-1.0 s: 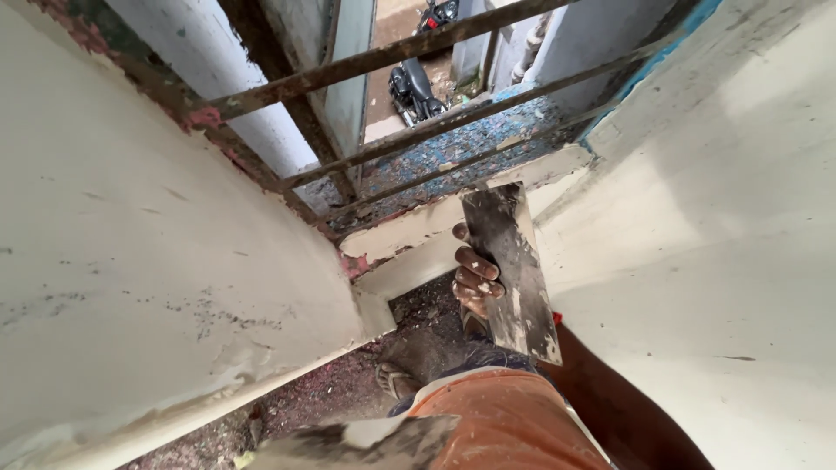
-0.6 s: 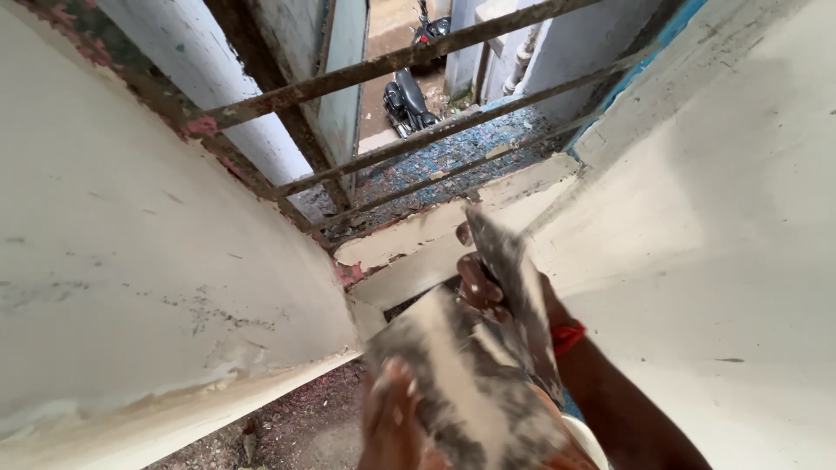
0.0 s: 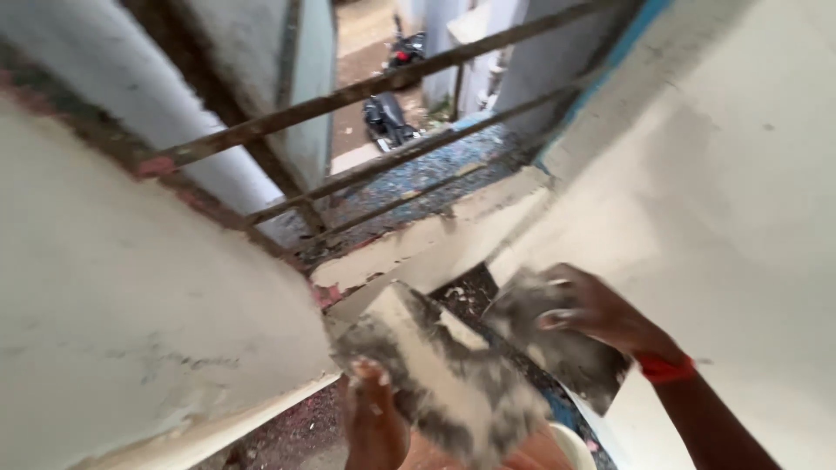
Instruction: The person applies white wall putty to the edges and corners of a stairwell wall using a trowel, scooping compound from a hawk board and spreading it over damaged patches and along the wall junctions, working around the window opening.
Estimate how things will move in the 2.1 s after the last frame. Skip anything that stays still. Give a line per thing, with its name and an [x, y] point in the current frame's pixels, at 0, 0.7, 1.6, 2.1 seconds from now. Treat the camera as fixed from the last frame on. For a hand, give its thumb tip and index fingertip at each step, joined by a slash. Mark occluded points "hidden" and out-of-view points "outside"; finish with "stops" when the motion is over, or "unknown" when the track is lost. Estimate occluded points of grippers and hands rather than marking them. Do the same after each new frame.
dark metal putty blade: [559, 339] [530, 267] [550, 317] [458, 350]
putty-smeared metal plate: [438, 372] [401, 368] [395, 320] [417, 344]
left hand: [366, 364]/[377, 369] [364, 404]/[360, 391] [349, 338]/[369, 346] [427, 357]/[426, 372]
right hand: [539, 319]/[540, 289] [557, 280]/[553, 262] [578, 321]/[574, 325] [469, 322]/[455, 326]

